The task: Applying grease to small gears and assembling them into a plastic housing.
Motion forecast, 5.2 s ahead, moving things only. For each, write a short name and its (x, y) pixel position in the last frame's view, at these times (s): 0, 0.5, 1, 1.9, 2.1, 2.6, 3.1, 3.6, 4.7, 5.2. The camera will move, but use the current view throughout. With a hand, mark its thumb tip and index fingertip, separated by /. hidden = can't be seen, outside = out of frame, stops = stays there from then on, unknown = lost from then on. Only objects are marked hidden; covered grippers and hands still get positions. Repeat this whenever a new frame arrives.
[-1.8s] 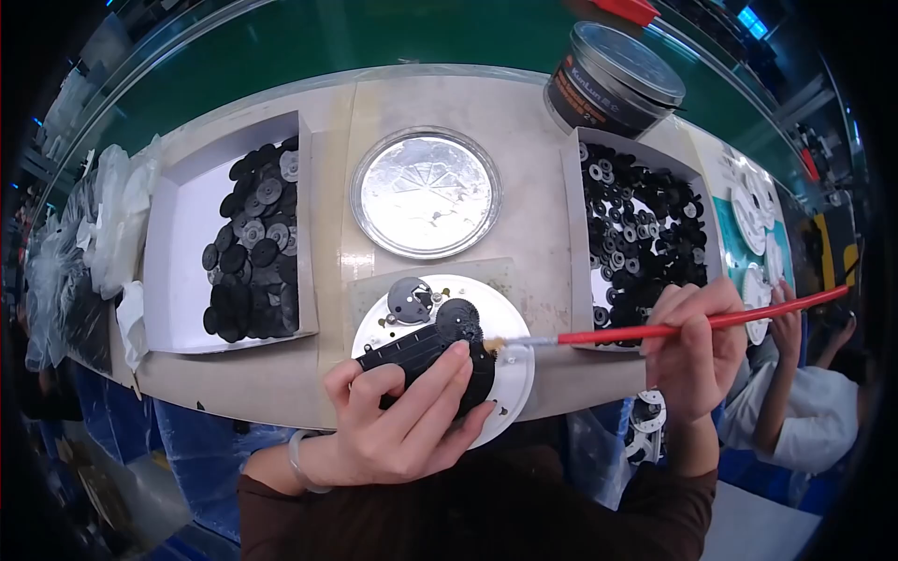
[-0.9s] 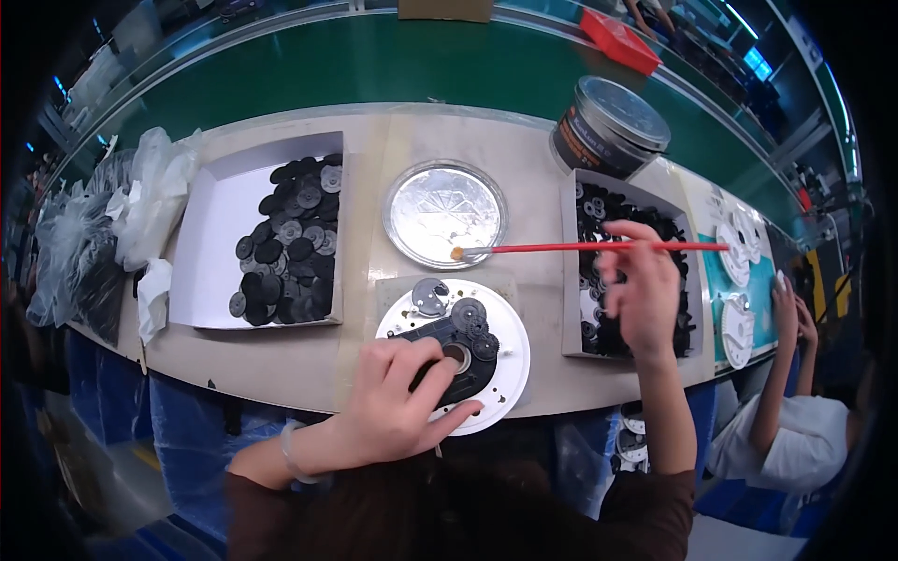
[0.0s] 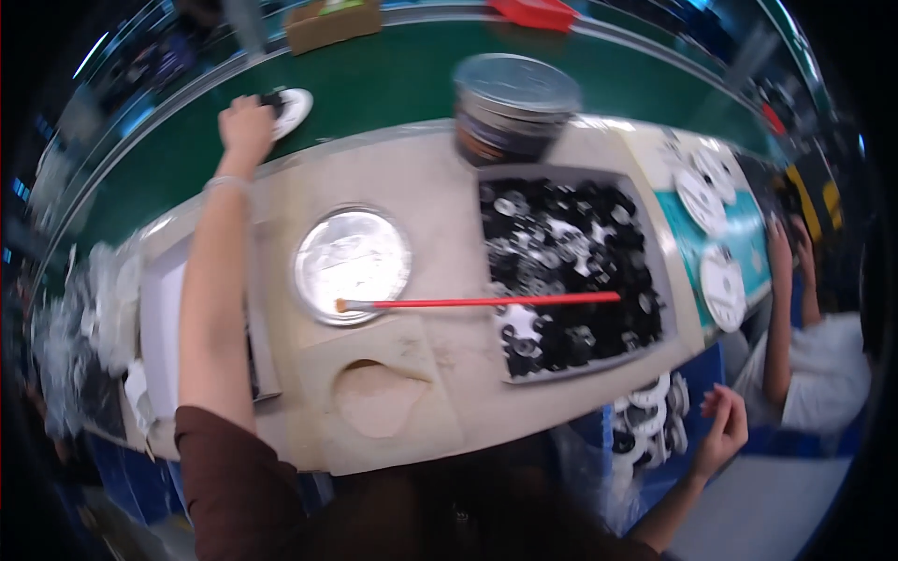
white round housing with black gearbox: (282, 112) (226, 131) stops
white round housing with black gearbox: hidden (639, 387) (638, 380) (378, 398) (379, 402) (382, 406) (388, 405) (377, 411) stops
large dark gray gear: hidden hidden hidden hidden hidden hidden (214, 291) (370, 369) stops
left hand: (260, 123)/(260, 121) (267, 171)/(278, 167) (252, 379)/(260, 373) (419, 423)/(391, 406) (410, 438)/(389, 421) (419, 437)/(398, 422) (424, 438)/(402, 420) (412, 441)/(369, 390) (397, 437)/(374, 385) (399, 435)/(376, 383)
right hand: (728, 395)/(718, 387) (646, 403)/(659, 397) (655, 378)/(658, 385) (427, 348)/(416, 326) (443, 357)/(407, 332) (301, 320)/(291, 307) (254, 317)/(267, 305) (394, 355)/(412, 362) (614, 248)/(610, 228) (598, 245)/(598, 234)

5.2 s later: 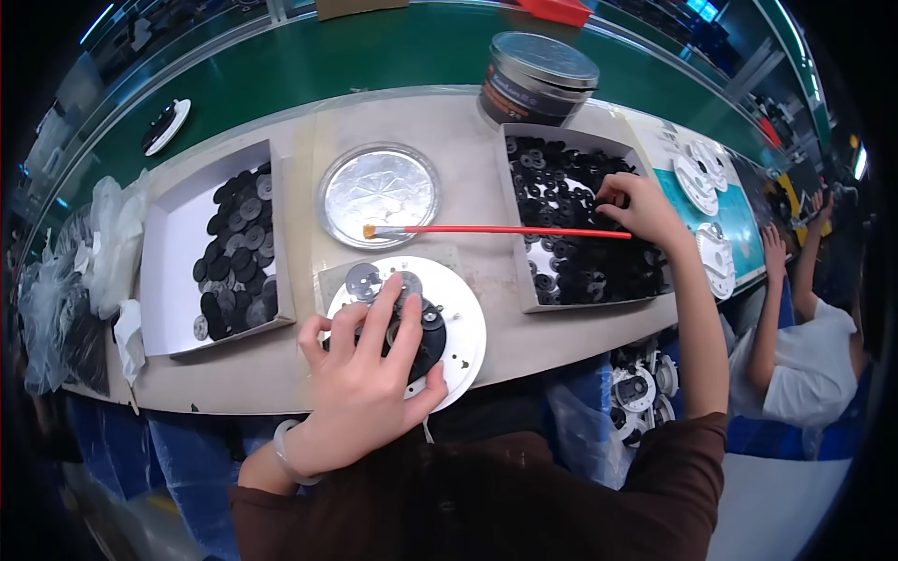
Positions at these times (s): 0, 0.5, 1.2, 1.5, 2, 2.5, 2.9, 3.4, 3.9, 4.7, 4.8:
red-handled paintbrush: (498, 230) (498, 230) (498, 230) (498, 230) (498, 230) (498, 230) (498, 230) (498, 230) (498, 230) (487, 138) (489, 131)
small black gear: hidden (585, 183) (436, 301) (432, 313) stops
small black gear: hidden hidden hidden hidden hidden (523, 182) (435, 288) (423, 304) hidden hidden hidden
left hand: (424, 367)/(408, 305) (429, 369)/(410, 312) (432, 368)/(406, 320) (433, 367)/(407, 319) (426, 372)/(438, 324) (426, 373)/(438, 328) (428, 374)/(432, 332) (434, 375)/(433, 336) (428, 372)/(426, 335) (429, 368)/(419, 327) (429, 369)/(419, 327)
right hand: (606, 210)/(606, 200) (577, 187)/(585, 204) (446, 294)/(457, 318) (434, 306)/(462, 324) (553, 154)/(555, 150) (526, 187)/(530, 177) (438, 279)/(447, 284) (428, 302)/(452, 305) (509, 211)/(534, 218) (427, 169)/(428, 163) (400, 187)/(403, 182)

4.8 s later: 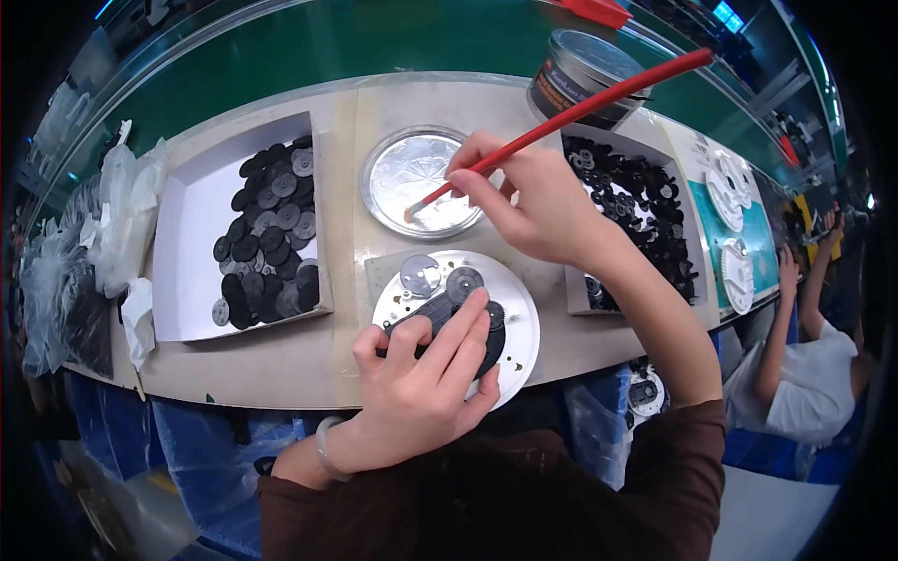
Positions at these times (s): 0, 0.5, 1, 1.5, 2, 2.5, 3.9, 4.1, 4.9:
red-handled paintbrush: (550, 128) (564, 114) (603, 148) (575, 95) (669, 342) (660, 306) (543, 198) (537, 204) (537, 204)
white round housing with black gearbox: (456, 331) (456, 331) (457, 331) (455, 331) (450, 335) (449, 338) (467, 326) (434, 195) (329, 44)
right hand: (466, 175)/(467, 170) (478, 133)/(482, 130) (519, 146)/(515, 143) (535, 99)/(523, 111) (612, 323)/(619, 317) (615, 291)/(604, 290) (681, 205)/(657, 206) (685, 253)/(676, 244) (663, 387)/(665, 392)

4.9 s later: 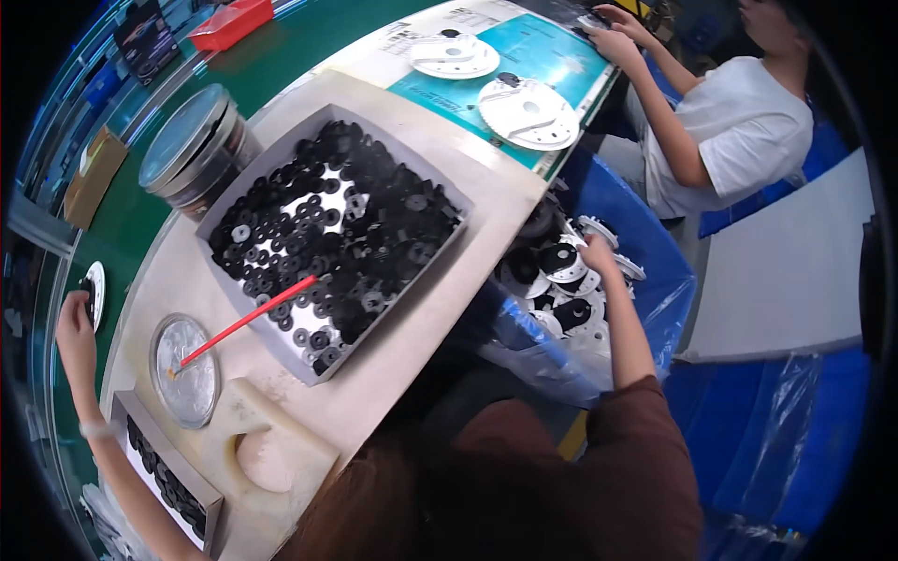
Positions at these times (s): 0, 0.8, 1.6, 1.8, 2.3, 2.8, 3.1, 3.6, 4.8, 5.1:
white round housing with black gearbox: (91, 297) (77, 342) stops
white round housing with black gearbox: (564, 258) (582, 270) (273, 472) (275, 469) (277, 463) (279, 461) (279, 463) (273, 466) (265, 482) (271, 476)
large dark gray gear: hidden hidden hidden hidden hidden hidden (188, 502) (140, 490) (221, 462) (226, 465)
left hand: (79, 309)/(80, 298) (181, 506)/(170, 471) (304, 493)/(276, 493) (308, 495)/(279, 489) (313, 478)/(284, 481) (313, 475)/(283, 477) (312, 475)/(280, 477) (310, 481)/(276, 482) (296, 490)/(243, 465) (305, 488)/(247, 459)
right hand: (576, 243)/(584, 243) (627, 231)/(595, 204) (276, 424)/(243, 412) (292, 419)/(252, 411) (264, 410)/(226, 411) (208, 485)/(200, 481) (190, 487)/(190, 488) (143, 478)/(150, 463) (233, 442)/(240, 436) (231, 419)/(246, 409)

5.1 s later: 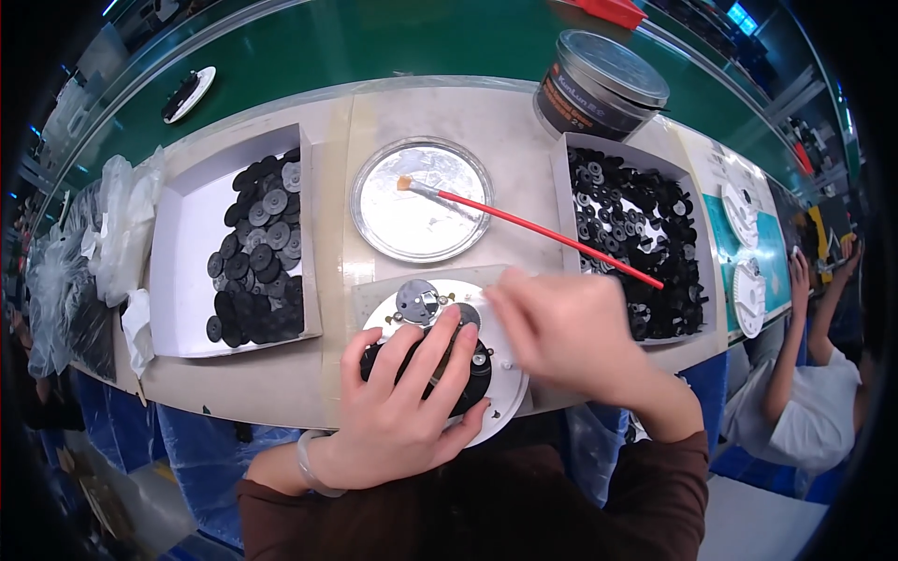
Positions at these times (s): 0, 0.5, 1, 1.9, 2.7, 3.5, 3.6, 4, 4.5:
white round housing with black gearbox: (443, 362) (436, 359) (413, 405) (413, 405) (435, 374) stops
small black gear: hidden hidden hidden hidden hidden hidden hidden (578, 194) (488, 326)
left hand: (466, 400)/(467, 335) (462, 408)/(449, 332) (158, 381)/(307, 448) (243, 353)/(301, 404) (455, 407)/(463, 376) (454, 401)/(477, 364) (452, 400)/(476, 365) (452, 399)/(481, 362) (460, 406)/(462, 365)
right hand: (501, 293)/(529, 302) (669, 196)/(669, 185) (650, 208)/(656, 196) (671, 210)/(663, 221) (495, 325)/(498, 352) (593, 194)/(599, 189) (580, 200)/(592, 195) (583, 204)/(594, 196) (496, 327)/(506, 331)

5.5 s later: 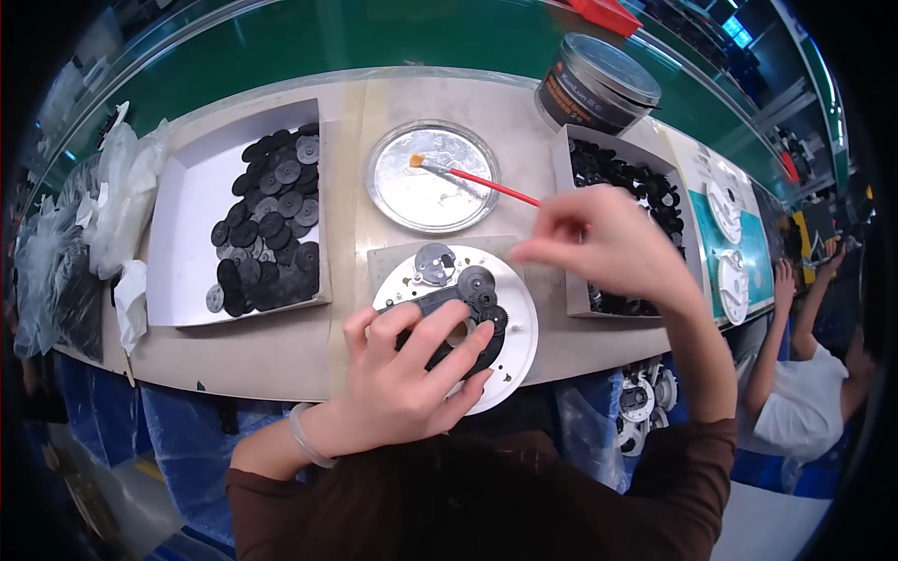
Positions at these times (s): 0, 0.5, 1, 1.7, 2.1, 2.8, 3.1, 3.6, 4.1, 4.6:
red-handled paintbrush: (526, 198) (557, 161) (540, 89) (568, 86) (622, 132) (614, 145) (666, 364) (640, 373) (661, 361) (660, 294)
right hand: (527, 263)/(560, 260) (661, 185)/(661, 163) (475, 119)/(481, 123) (526, 88)/(516, 101) (598, 124)/(588, 132) (637, 129)/(619, 139) (665, 368)/(663, 355) (620, 379)/(627, 371) (631, 352)/(638, 348) (678, 276)/(667, 281)

